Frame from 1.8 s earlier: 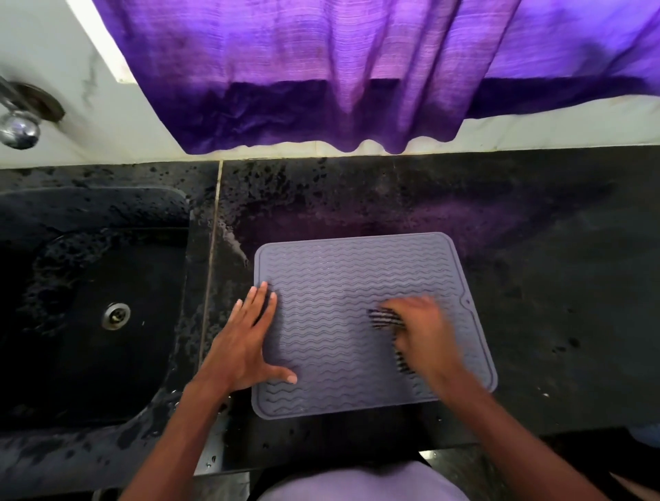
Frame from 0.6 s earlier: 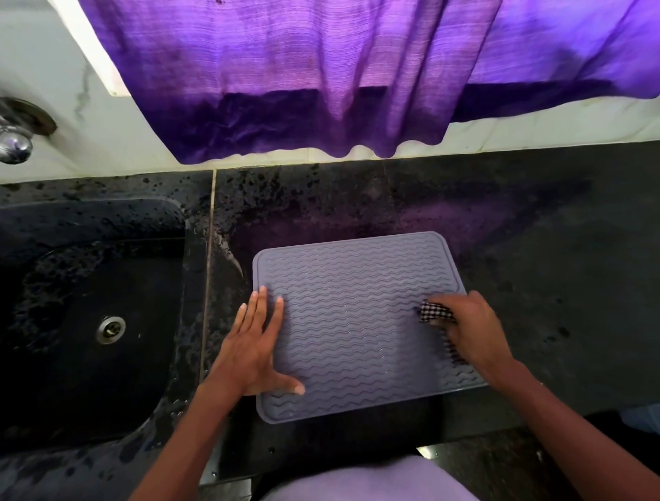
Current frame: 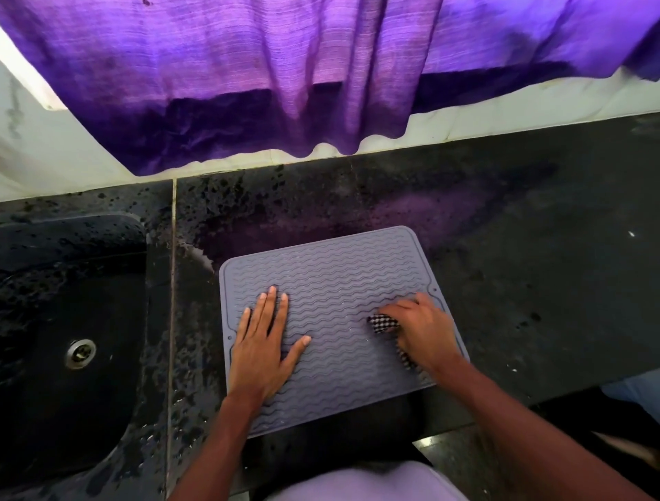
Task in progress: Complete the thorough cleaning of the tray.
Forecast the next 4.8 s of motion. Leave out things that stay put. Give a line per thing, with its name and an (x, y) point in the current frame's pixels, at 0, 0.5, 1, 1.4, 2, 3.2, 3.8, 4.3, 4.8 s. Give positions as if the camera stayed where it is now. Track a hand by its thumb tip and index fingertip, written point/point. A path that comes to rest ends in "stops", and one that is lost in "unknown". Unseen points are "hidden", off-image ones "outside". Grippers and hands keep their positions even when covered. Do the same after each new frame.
black-and-white checkered cloth: (389, 329) (445, 301) (383, 325) (447, 304) (442, 307) (470, 363) (469, 379) (326, 371) (268, 361)
left hand: (305, 335)/(281, 297) (303, 329)/(281, 295) (301, 326)/(281, 295) (301, 326)/(282, 295) (410, 294)/(416, 276) (410, 291)/(417, 269) (375, 285)/(378, 264) (239, 355)/(237, 332) (234, 364)/(232, 331)
right hand: (404, 338)/(382, 317) (455, 305)/(438, 289) (399, 342)/(379, 314) (465, 311)/(446, 295) (459, 316)/(440, 301) (481, 363)/(455, 345) (445, 366)/(441, 349) (307, 368)/(302, 350) (282, 376)/(260, 353)

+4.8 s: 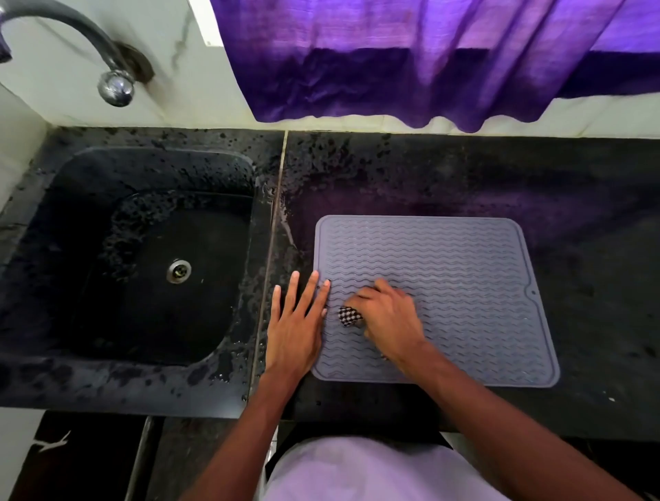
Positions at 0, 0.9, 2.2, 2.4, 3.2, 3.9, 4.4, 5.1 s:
black-and-white checkered cloth: (353, 317) (355, 321) (480, 323) (519, 322) (468, 319) (432, 330) (336, 337) (484, 331)
left hand: (320, 311)/(321, 282) (319, 326)/(335, 284) (342, 311)/(348, 286) (342, 310)/(347, 286) (343, 312)/(348, 286) (339, 267)/(348, 255) (361, 270)/(361, 245) (360, 276)/(358, 252)
right hand: (362, 334)/(347, 307) (363, 321)/(350, 319) (506, 340)/(475, 310) (544, 346)/(514, 308) (489, 338)/(468, 309) (449, 343)/(421, 315) (348, 349)/(331, 332) (504, 349)/(479, 316)

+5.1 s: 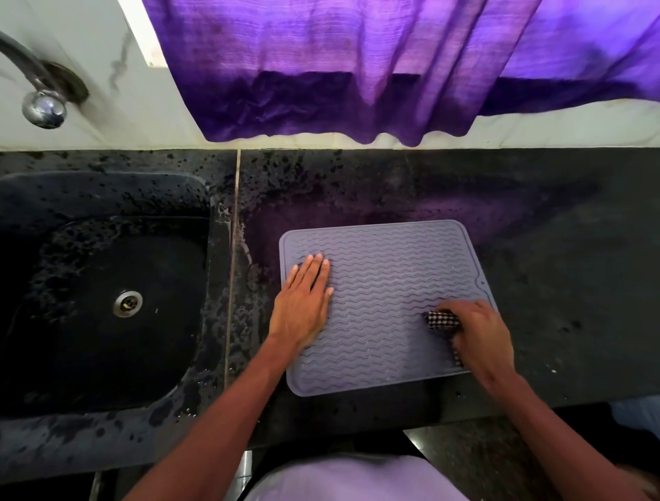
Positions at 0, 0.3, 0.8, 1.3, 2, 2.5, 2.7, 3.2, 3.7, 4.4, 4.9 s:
black-and-white checkered cloth: (444, 324) (367, 339) (485, 322) (349, 350) (496, 327) (387, 351) (401, 352) (519, 334) (431, 355) (316, 368) (339, 367)
left hand: (327, 287)/(322, 263) (335, 305)/(328, 278) (332, 305)/(327, 279) (327, 300)/(328, 278) (330, 301)/(328, 278) (337, 305)/(330, 280) (336, 304)/(329, 280) (338, 304)/(330, 279) (366, 291)/(372, 271) (386, 306)/(402, 287) (387, 307)/(403, 287)
right hand: (463, 339)/(439, 311) (381, 345)/(361, 330) (511, 344)/(481, 313) (358, 349)/(347, 348) (523, 348)/(495, 318) (402, 351)/(381, 346) (414, 350)/(397, 346) (546, 351)/(525, 331) (443, 363)/(421, 335) (326, 373)/(323, 351) (350, 374)/(343, 355)

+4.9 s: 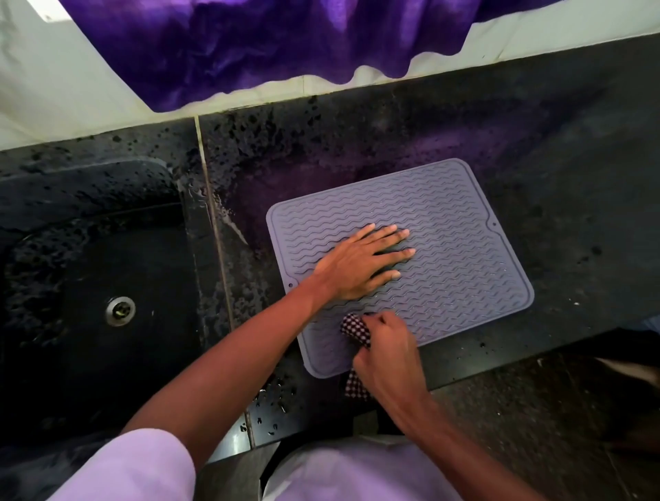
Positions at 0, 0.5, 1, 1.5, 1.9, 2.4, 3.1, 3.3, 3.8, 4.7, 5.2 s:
black-and-white checkered cloth: (357, 344) (340, 367) (372, 346) (486, 307) (444, 314) (534, 289) (531, 305) (551, 295) (393, 365) (427, 337) (415, 335)
left hand: (397, 271)/(410, 246) (370, 254)/(375, 234) (347, 276)/(352, 259) (346, 276)/(350, 258) (359, 287)/(354, 259) (355, 285)/(353, 258) (358, 284)/(353, 258) (357, 284)/(353, 259) (341, 296)/(345, 274) (342, 297)/(344, 275) (347, 297)/(344, 273)
right hand: (370, 350)/(358, 330) (356, 375)/(326, 350) (383, 357)/(358, 344) (515, 328)/(477, 292) (425, 327)/(414, 320) (526, 298)/(505, 283) (533, 306)/(506, 291) (568, 298)/(537, 281) (403, 361)/(376, 356) (424, 339)/(400, 334) (410, 338)/(393, 334)

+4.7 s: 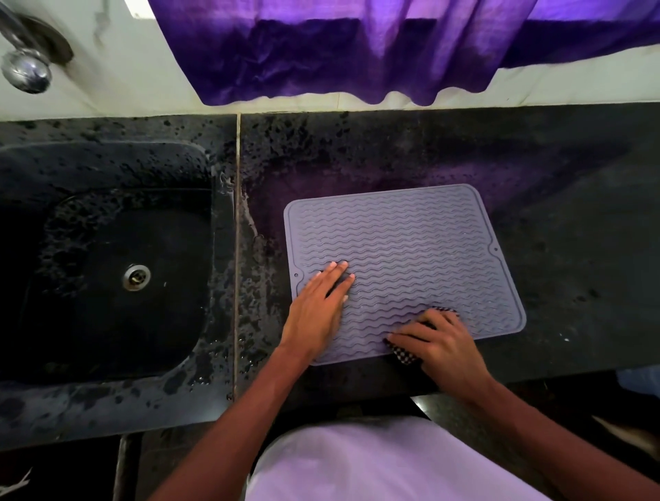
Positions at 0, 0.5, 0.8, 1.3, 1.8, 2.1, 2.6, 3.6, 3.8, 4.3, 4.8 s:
black-and-white checkered cloth: (415, 341) (404, 339) (469, 332) (444, 339) (529, 327) (551, 311) (507, 263) (518, 304) (521, 340) (475, 268) (326, 202)
left hand: (341, 294)/(347, 275) (346, 294)/(347, 273) (347, 293)/(348, 273) (347, 295)/(349, 273) (348, 294)/(348, 272) (350, 291)/(351, 272) (478, 250)/(484, 235) (472, 252)/(485, 230) (473, 253)/(485, 231) (339, 245)/(335, 230) (322, 237)/(308, 220)
right hand: (411, 342)/(390, 335) (398, 340)/(383, 336) (473, 338)/(447, 322) (431, 342)/(416, 332) (522, 329)/(503, 313) (575, 328)/(547, 293) (525, 270)/(499, 248) (530, 311)/(513, 286) (524, 344)/(514, 318) (456, 267)/(453, 250) (336, 205)/(319, 193)

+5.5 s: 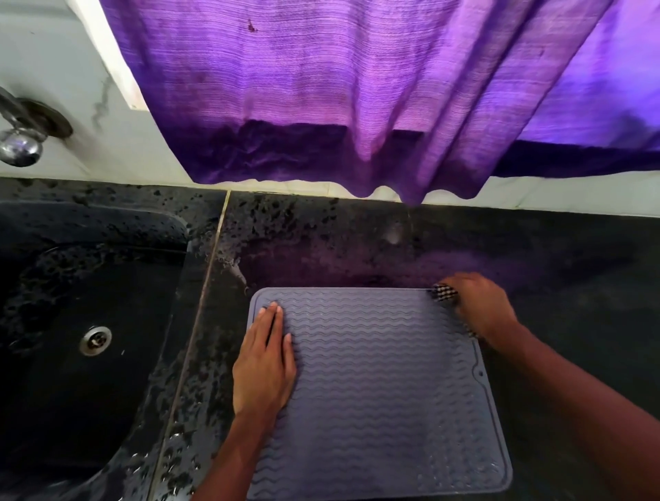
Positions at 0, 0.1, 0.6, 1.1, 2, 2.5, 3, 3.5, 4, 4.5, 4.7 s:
black-and-white checkered cloth: (449, 297) (468, 297) (374, 298) (470, 304) (421, 314) (353, 317) (451, 319) (344, 347) (428, 346) (476, 323) (467, 331)
left hand: (285, 336)/(274, 310) (285, 336)/(274, 310) (288, 336)/(274, 310) (288, 336)/(274, 310) (280, 336)/(273, 310) (281, 336)/(274, 311) (280, 335)/(274, 311) (280, 337)/(275, 311) (280, 337)/(275, 312) (401, 337)/(408, 312) (428, 336)/(433, 306)
right hand: (460, 305)/(442, 289) (476, 303)/(464, 292) (385, 300)/(369, 286) (479, 304)/(470, 296) (431, 319)/(415, 307) (367, 318)/(352, 307) (464, 328)/(448, 311) (361, 351)/(340, 337) (448, 356)/(421, 336) (469, 315)/(464, 303) (476, 320)/(462, 312)

